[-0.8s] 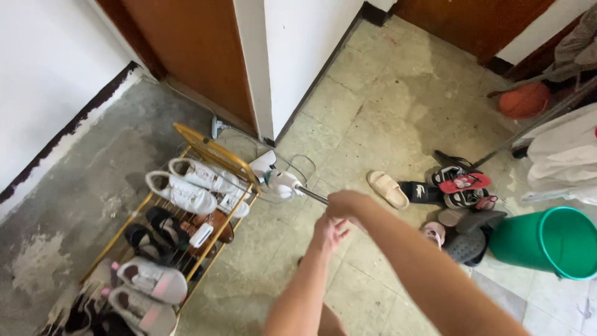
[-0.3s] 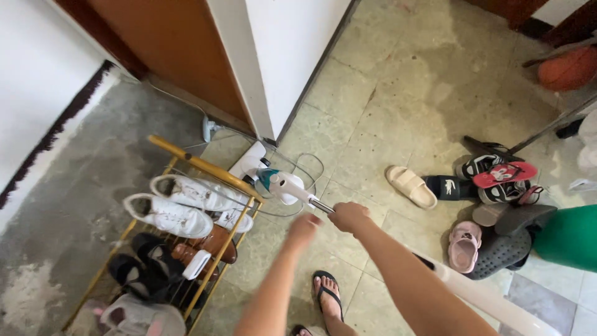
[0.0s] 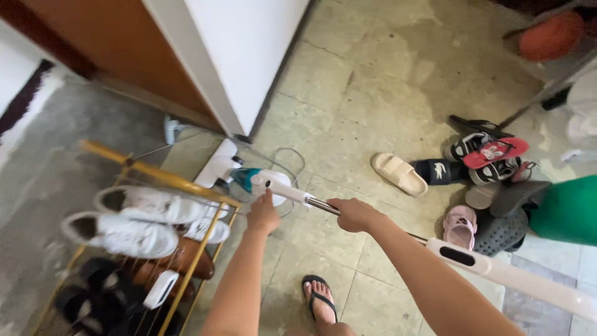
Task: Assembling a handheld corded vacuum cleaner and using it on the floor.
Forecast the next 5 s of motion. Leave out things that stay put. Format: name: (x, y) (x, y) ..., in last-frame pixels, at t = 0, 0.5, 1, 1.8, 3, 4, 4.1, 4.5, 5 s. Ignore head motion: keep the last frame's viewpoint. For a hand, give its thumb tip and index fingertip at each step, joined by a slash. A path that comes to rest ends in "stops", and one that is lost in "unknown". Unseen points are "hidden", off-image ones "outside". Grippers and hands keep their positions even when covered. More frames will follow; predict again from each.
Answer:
white and teal stick vacuum cleaner: (276, 187) (286, 184) (266, 178) (231, 179) (248, 166) (222, 131) (218, 125) (253, 127) (383, 155)
grey vacuum power cord: (291, 162) (298, 167) (250, 218) (232, 218) (84, 157) outside outside hidden (439, 35)
left hand: (271, 210)/(267, 189) (269, 188)/(268, 176) (229, 217)/(226, 210) (208, 198)/(215, 202) (43, 138)/(43, 141) outside outside outside (435, 82)/(437, 99)
right hand: (344, 217)/(328, 203) (339, 215)/(333, 209) (330, 193)/(324, 187) (294, 186)/(278, 182) (312, 188)/(311, 185) (285, 136)/(291, 144) (285, 127)/(288, 136) (284, 126)/(314, 123) (453, 120)/(443, 132)

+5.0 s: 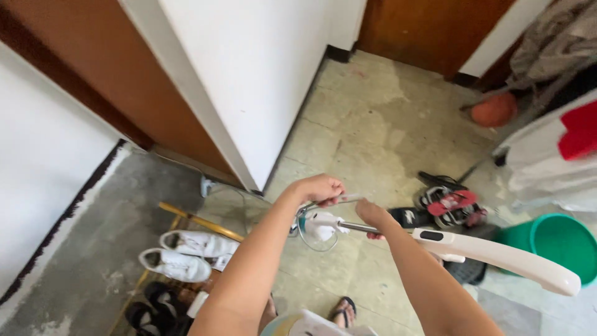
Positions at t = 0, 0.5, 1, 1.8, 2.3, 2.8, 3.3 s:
white and teal stick vacuum cleaner: (324, 223) (394, 222) (417, 225) (488, 271) (483, 297) (575, 331) outside
grey vacuum power cord: (304, 207) (331, 216) (340, 219) (401, 250) (470, 257) outside outside
left hand: (341, 190)/(344, 198) (432, 181)/(437, 180) (470, 211)/(475, 213) (428, 253)/(420, 237) (455, 241)/(450, 237) outside outside/(569, 331)
right hand: (359, 205)/(360, 208) (412, 222)/(423, 215) (445, 212)/(439, 219) (528, 246)/(536, 258) (537, 308)/(536, 312) outside outside

